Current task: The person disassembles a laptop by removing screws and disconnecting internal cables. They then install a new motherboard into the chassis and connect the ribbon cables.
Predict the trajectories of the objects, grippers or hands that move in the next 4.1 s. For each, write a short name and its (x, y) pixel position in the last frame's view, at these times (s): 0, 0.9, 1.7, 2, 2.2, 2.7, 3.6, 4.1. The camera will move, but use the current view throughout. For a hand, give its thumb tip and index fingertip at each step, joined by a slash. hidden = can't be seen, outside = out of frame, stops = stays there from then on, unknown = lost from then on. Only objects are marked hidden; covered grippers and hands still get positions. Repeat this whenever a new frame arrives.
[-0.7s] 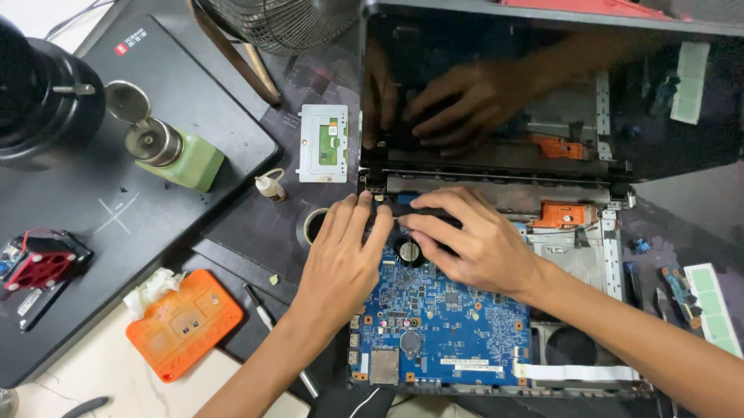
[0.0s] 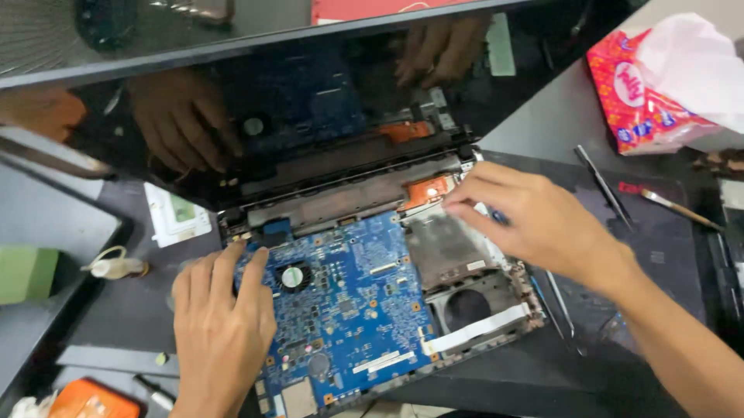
black screwdriver with blue cap: (543, 302) (559, 301) (579, 208) (580, 256) (586, 276) (574, 292) (559, 291) (563, 299)
small blue magnetic screw holder: (498, 216) hidden (501, 260) (505, 272) (507, 277) (505, 284) (504, 281) (507, 278)
left hand: (261, 288)/(261, 251) (509, 207)/(513, 192) (498, 282)/(504, 243) (498, 297)/(509, 251) (499, 300)/(511, 251) (504, 306)/(519, 257) (494, 297)/(514, 252) (498, 297)/(516, 251)
right hand: (453, 221)/(451, 207) (525, 246)/(540, 238) (595, 220)/(556, 212) (540, 290)/(526, 263) (538, 283)/(532, 258) (523, 290)/(523, 272) (525, 289)/(522, 268) (521, 285)/(529, 259)

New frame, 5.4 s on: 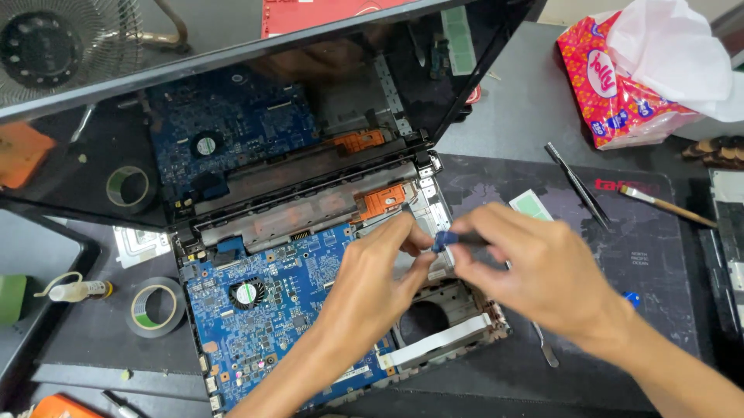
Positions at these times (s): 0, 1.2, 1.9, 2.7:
black screwdriver with blue cap: (463, 239) (531, 184) (614, 226) (304, 207)
small blue magnetic screw holder: (436, 247) (448, 231) (448, 231) hidden
left hand: (431, 255)/(418, 243) (424, 247)/(422, 233) (418, 257)/(419, 242) (205, 310)/(176, 296)
right hand: (454, 256)/(462, 232) (519, 213)/(495, 189) (586, 234)/(611, 203) (315, 229)/(272, 186)

